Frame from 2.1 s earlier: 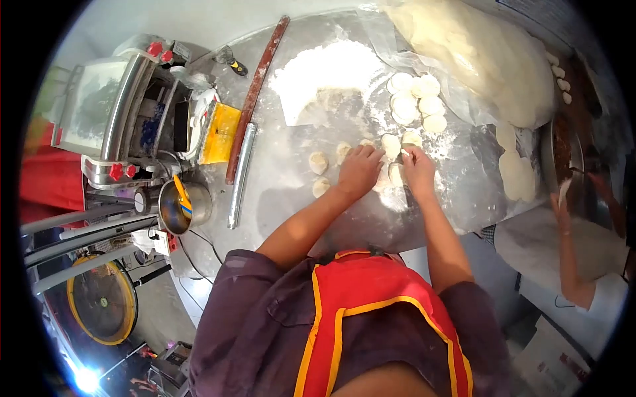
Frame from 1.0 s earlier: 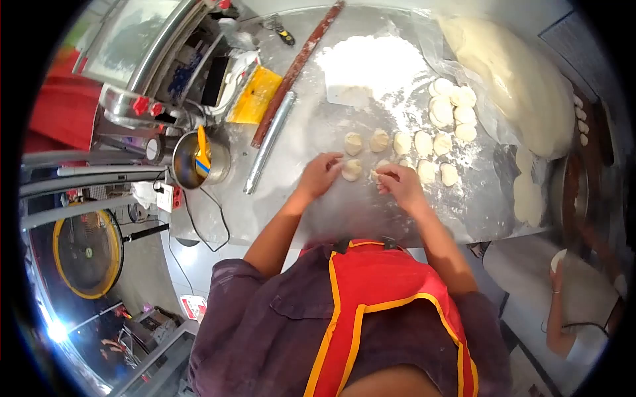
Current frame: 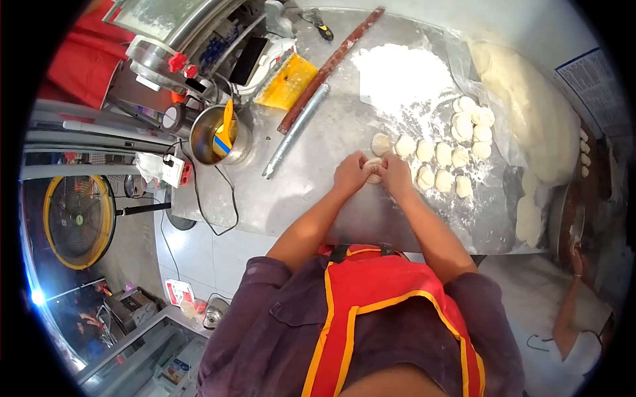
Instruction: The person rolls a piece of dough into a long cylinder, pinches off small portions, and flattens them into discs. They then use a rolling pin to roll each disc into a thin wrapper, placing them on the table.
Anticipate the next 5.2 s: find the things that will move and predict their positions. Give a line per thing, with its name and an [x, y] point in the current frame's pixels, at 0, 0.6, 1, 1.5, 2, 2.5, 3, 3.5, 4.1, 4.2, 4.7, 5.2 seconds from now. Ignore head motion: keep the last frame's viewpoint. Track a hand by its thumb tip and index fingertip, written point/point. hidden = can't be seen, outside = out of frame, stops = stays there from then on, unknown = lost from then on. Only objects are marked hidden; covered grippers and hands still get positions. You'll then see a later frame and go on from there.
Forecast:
small dough piece: [374, 164] [406, 175] stops
left hand: [374, 166]/[364, 166] [349, 152]/[345, 143] [334, 147]/[320, 129] stops
right hand: [376, 169]/[385, 168] [425, 153]/[427, 146] [419, 93]/[436, 89] [414, 97]/[412, 89] [462, 158]/[460, 149] [435, 179]/[430, 170] [475, 186]/[472, 179] [434, 154]/[428, 143] [387, 163]/[381, 147] [384, 171]/[378, 156] [456, 166]/[465, 149] [452, 156]/[460, 142]

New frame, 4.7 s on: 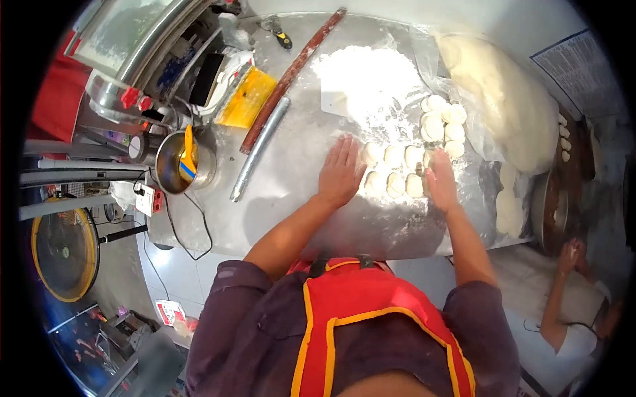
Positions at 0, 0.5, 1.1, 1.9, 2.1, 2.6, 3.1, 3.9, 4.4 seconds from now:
small dough piece: [345, 154] [345, 154] [345, 154] [345, 154] [351, 148] [419, 130] hidden hidden hidden
small dough piece: [429, 159] [429, 159] [429, 159] [429, 159] [413, 159] [441, 148] hidden hidden hidden
small dough piece: [414, 186] [414, 186] [414, 186] [414, 186] [414, 186] [414, 186] [414, 186] [424, 190] [406, 201]
left hand: [363, 169]/[352, 142] [368, 160]/[355, 136] [389, 166]/[380, 143] [376, 161]/[372, 145] [354, 154]/[340, 138] [423, 142]/[407, 121] [401, 184]/[401, 168] [384, 196]/[383, 178] [342, 195]/[338, 167]
right hand: [427, 171]/[436, 151] [422, 160]/[430, 143] [390, 159]/[403, 137] [395, 164]/[397, 148] [411, 167]/[421, 154] [440, 153]/[448, 145] [425, 162]/[438, 152] [430, 195]/[439, 184] [403, 212]/[413, 195]

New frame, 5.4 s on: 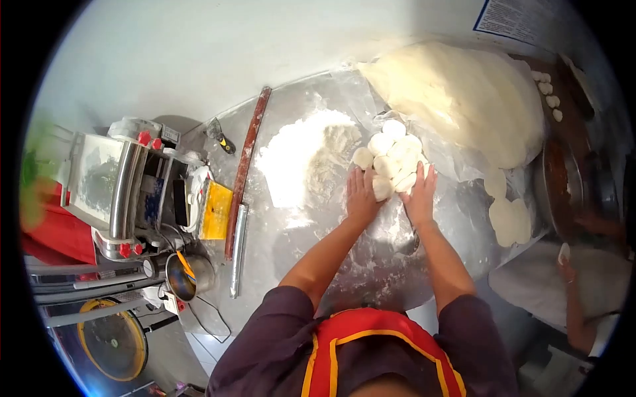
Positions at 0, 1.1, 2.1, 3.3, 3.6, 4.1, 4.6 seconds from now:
metal rolling pin: [238, 250] [243, 245] [247, 283] [386, 267] [375, 275] [369, 278] [376, 277]
left hand: [388, 197]/[368, 165] [244, 273]/[235, 267] [249, 318]/[241, 314] [377, 212]/[376, 203] [366, 229]/[362, 211] [357, 257]/[353, 240] [365, 258]/[358, 234]
right hand: [400, 194]/[421, 164] [416, 258]/[436, 242] [324, 246]/[311, 228] [394, 270]/[396, 260] [379, 274]/[378, 264] [384, 279]/[380, 267] [386, 280]/[381, 267]

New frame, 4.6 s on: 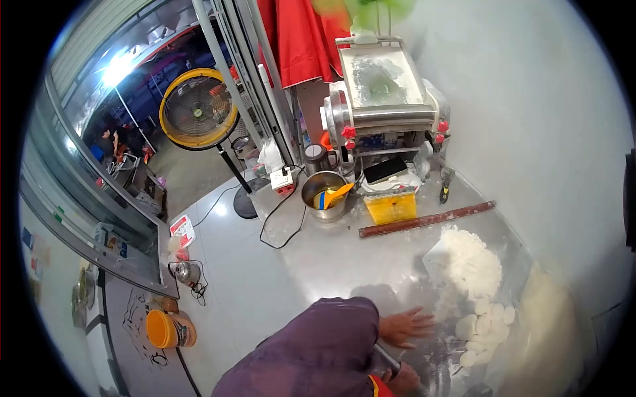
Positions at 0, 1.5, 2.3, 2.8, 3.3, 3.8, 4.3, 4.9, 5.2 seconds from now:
metal rolling pin: [390, 361] [415, 334] [377, 344] [418, 323] [395, 330] [376, 355] [396, 347] [409, 337] [389, 344]
dough wrapper disc: hidden [407, 335] [389, 326] [401, 326] [401, 326] [403, 294] [405, 337] [407, 334] [395, 334]
left hand: [413, 347]/[432, 332] [424, 320]/[441, 302] [384, 317]/[394, 309] [430, 307]/[446, 289] [395, 317]/[409, 305] [405, 287]/[408, 279] [408, 337]/[411, 331] [410, 334]/[408, 327] [398, 329]/[403, 325]
right hand: [392, 370]/[403, 361] [427, 347]/[448, 348] [373, 358]/[385, 356] [436, 333]/[456, 332] [399, 341]/[420, 338] [378, 372]/[390, 366] [420, 340]/[435, 343] [425, 330]/[440, 331] [407, 339]/[425, 341]

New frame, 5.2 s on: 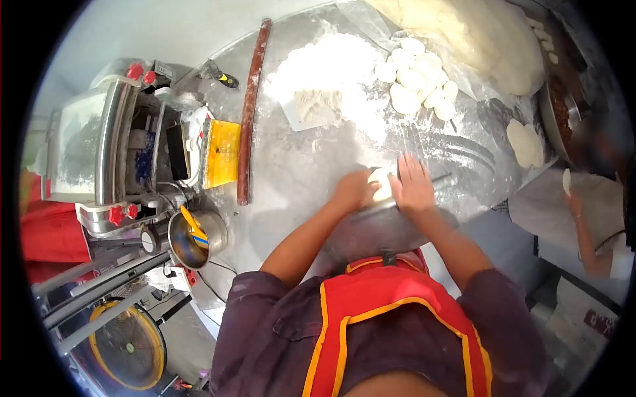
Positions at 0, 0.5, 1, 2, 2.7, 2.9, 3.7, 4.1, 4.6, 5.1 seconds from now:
metal rolling pin: [393, 200] [393, 190] [388, 177] [400, 191] [412, 214] [411, 214] [411, 213] [399, 218] [381, 170] [380, 202]
dough wrapper disc: [381, 185] [380, 175] [378, 173] [371, 182] [471, 130] stops
dough wrapper disc: hidden hidden hidden hidden [405, 98] [402, 112] [387, 168] [379, 196] [375, 180] [375, 180]
left hand: [376, 184]/[372, 174] [380, 177]/[371, 174] [378, 174]/[368, 169] [371, 184]/[364, 176] [407, 121]/[406, 105] [416, 135]/[420, 121] [416, 173]/[417, 143] [376, 195]/[371, 183] [363, 141]/[349, 116] [363, 209]/[347, 182]
right hand: [393, 178]/[404, 157] [386, 160]/[397, 140] [383, 149]/[393, 129] [382, 169]/[394, 143] [398, 224]/[404, 198] [396, 222]/[401, 199] [395, 224]/[402, 200] [413, 225]/[412, 212] [399, 146]/[409, 122] [395, 214]/[399, 190]

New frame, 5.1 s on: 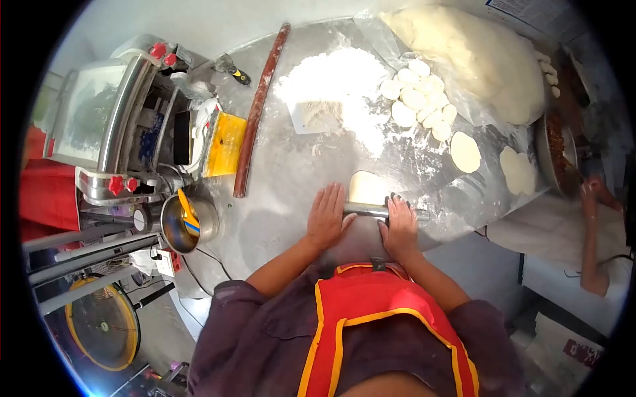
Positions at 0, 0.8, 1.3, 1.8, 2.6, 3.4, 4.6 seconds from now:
metal rolling pin: [371, 210] [401, 226] [400, 189] [389, 199] [388, 187] [382, 209] [387, 217]
dough wrapper disc: [369, 191] [404, 166] [392, 184] [383, 185] [380, 180] [370, 192] [365, 201]
left hand: [353, 215]/[341, 187] [394, 171]/[390, 157] [396, 174]/[392, 173] [387, 178]/[379, 177] [385, 176]/[378, 174] [364, 184]/[360, 181] [374, 188]/[373, 183]
right hand: [383, 224]/[390, 201] [411, 236]/[415, 218] [400, 157]/[409, 143] [393, 175]/[402, 158] [384, 154]/[398, 139] [383, 192]/[394, 172] [380, 218]/[391, 192]

